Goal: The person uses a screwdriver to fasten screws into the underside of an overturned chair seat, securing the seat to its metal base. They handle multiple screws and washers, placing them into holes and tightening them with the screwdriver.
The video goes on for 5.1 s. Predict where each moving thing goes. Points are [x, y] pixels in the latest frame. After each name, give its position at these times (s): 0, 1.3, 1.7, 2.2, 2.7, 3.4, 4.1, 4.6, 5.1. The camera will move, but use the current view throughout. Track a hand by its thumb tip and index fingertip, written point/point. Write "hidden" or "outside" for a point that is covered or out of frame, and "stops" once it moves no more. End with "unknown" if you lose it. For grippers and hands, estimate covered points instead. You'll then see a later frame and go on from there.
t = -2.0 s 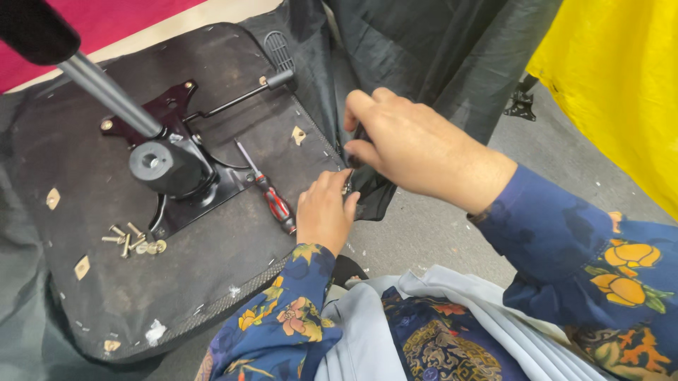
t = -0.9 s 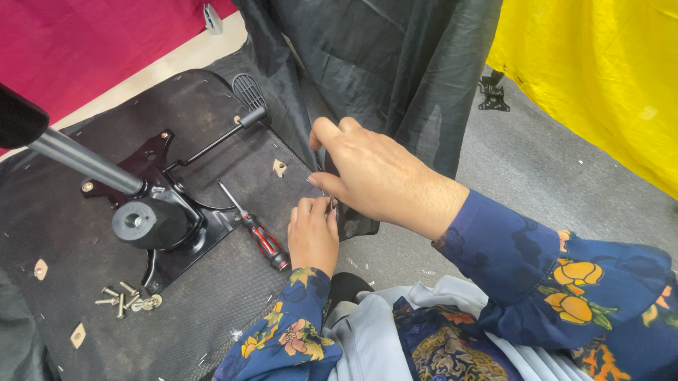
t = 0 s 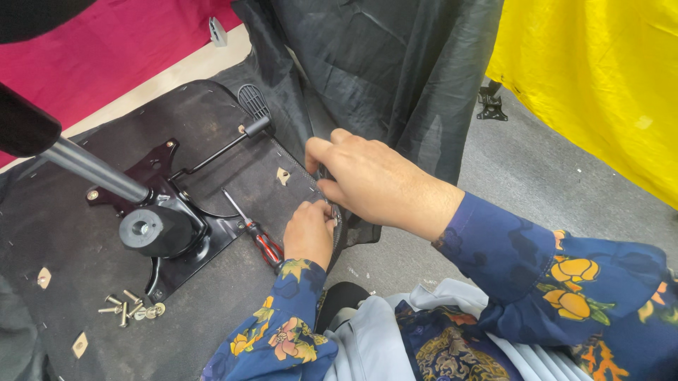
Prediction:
right hand: [324, 190]/[316, 165] [329, 198]/[306, 163] [327, 188]/[313, 158] [322, 182]/[314, 153] [318, 183]/[315, 154] [327, 186]/[308, 162] [327, 199]/[298, 171] [329, 195]/[303, 167] [337, 192]/[309, 168]

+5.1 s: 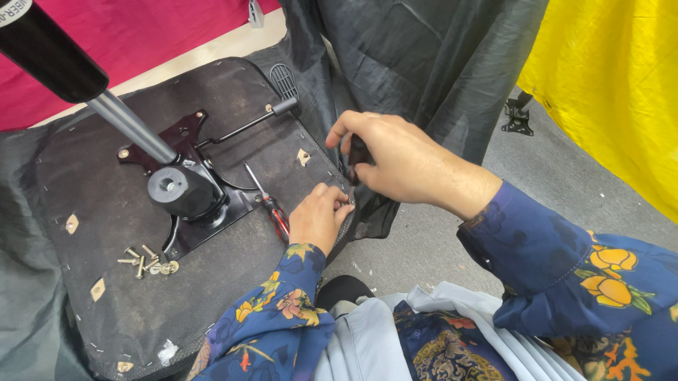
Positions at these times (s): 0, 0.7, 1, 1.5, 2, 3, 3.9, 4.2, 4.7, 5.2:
right hand: [359, 169]/[336, 143] [345, 173]/[331, 138] [349, 166]/[342, 132] [352, 157]/[350, 129] [345, 165]/[343, 134] [335, 170]/[337, 132] [356, 176]/[334, 147] [341, 166]/[347, 137] [350, 173]/[345, 137] [350, 168]/[341, 126]

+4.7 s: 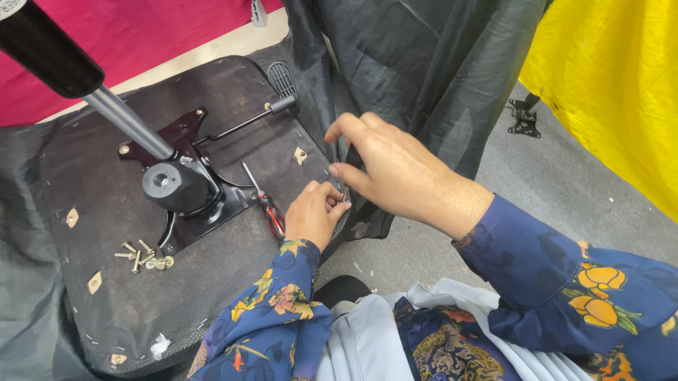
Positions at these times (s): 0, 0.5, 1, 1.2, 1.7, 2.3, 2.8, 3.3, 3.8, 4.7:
right hand: [339, 172]/[335, 136] [339, 167]/[330, 125] [342, 162]/[320, 121] [340, 156]/[331, 119] [334, 159]/[329, 118] [329, 150]/[346, 126] [330, 153]/[331, 118] [334, 146]/[354, 118] [341, 144]/[341, 125] [345, 131]/[342, 112]

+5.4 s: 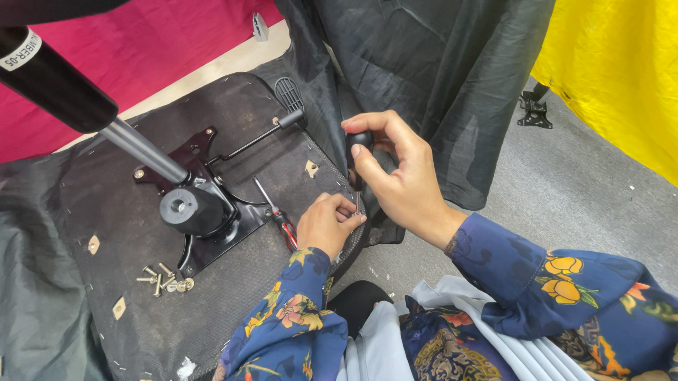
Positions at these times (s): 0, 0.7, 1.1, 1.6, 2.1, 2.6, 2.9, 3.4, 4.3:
black-handled flathead screwdriver: [358, 161] [352, 170] [353, 170] [352, 169] [368, 170] [363, 172] [357, 172] [366, 174] [361, 167]
left hand: [363, 222]/[353, 214] [363, 218]/[352, 213] [361, 216]/[358, 208] [365, 217]/[365, 207] [369, 217]/[357, 215] stops
right hand: [353, 150]/[351, 129] [339, 154]/[342, 140] [356, 155]/[354, 137] [349, 147]/[352, 131] [372, 138]/[369, 130] [360, 141]/[359, 127] [343, 167]/[344, 145] [358, 155]/[357, 136] [352, 166]/[346, 147]

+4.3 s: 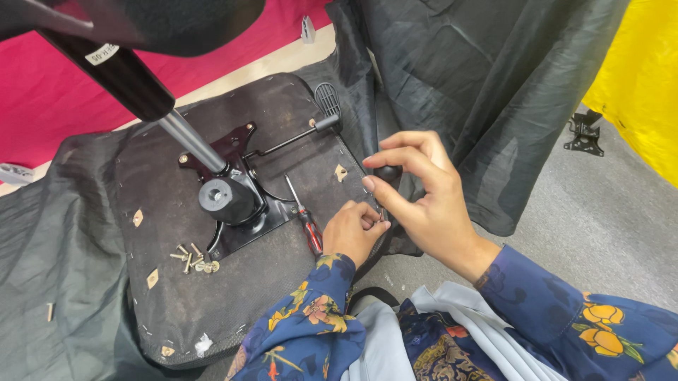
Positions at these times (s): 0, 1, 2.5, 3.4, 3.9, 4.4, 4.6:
black-handled flathead screwdriver: [386, 182] [392, 192] [385, 188] [385, 185] [433, 139] [389, 190] [395, 194]
left hand: [387, 228]/[376, 225] [384, 230]/[383, 223] [383, 233]/[387, 223] [391, 231]/[377, 229] [385, 233]/[389, 224] [389, 217]/[378, 216] [393, 210]/[383, 215]
right hand: [377, 179]/[373, 161] [384, 173]/[384, 153] [376, 166]/[376, 149] [373, 173]/[374, 138] [450, 121]/[476, 113] [396, 198]/[393, 170] [401, 205]/[394, 180]

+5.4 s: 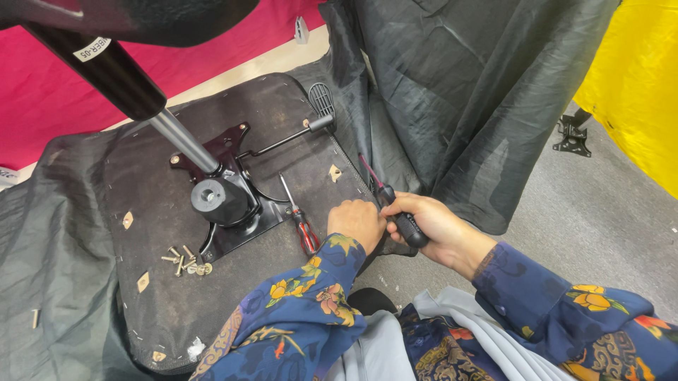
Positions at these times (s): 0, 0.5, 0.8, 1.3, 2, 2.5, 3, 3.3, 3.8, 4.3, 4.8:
black-handled flathead screwdriver: [394, 207] [401, 204] [388, 216] [395, 211] [397, 204] [399, 184] [384, 196] [386, 202] [393, 206] [391, 211] [389, 212]
left hand: [382, 217]/[368, 220] [384, 230]/[391, 212] [377, 223]/[373, 215] [384, 209]/[371, 213] [383, 221]/[377, 217] [379, 237]/[375, 213] [334, 239]/[312, 211] [334, 248]/[301, 216] stops
right hand: [386, 206]/[383, 206] [393, 199]/[392, 204] [381, 211]/[378, 217] [388, 208]/[386, 213] [390, 199]/[388, 207] [381, 213]/[399, 213] [377, 224]/[392, 220] [380, 228]/[385, 220] [382, 226]/[390, 221] stops

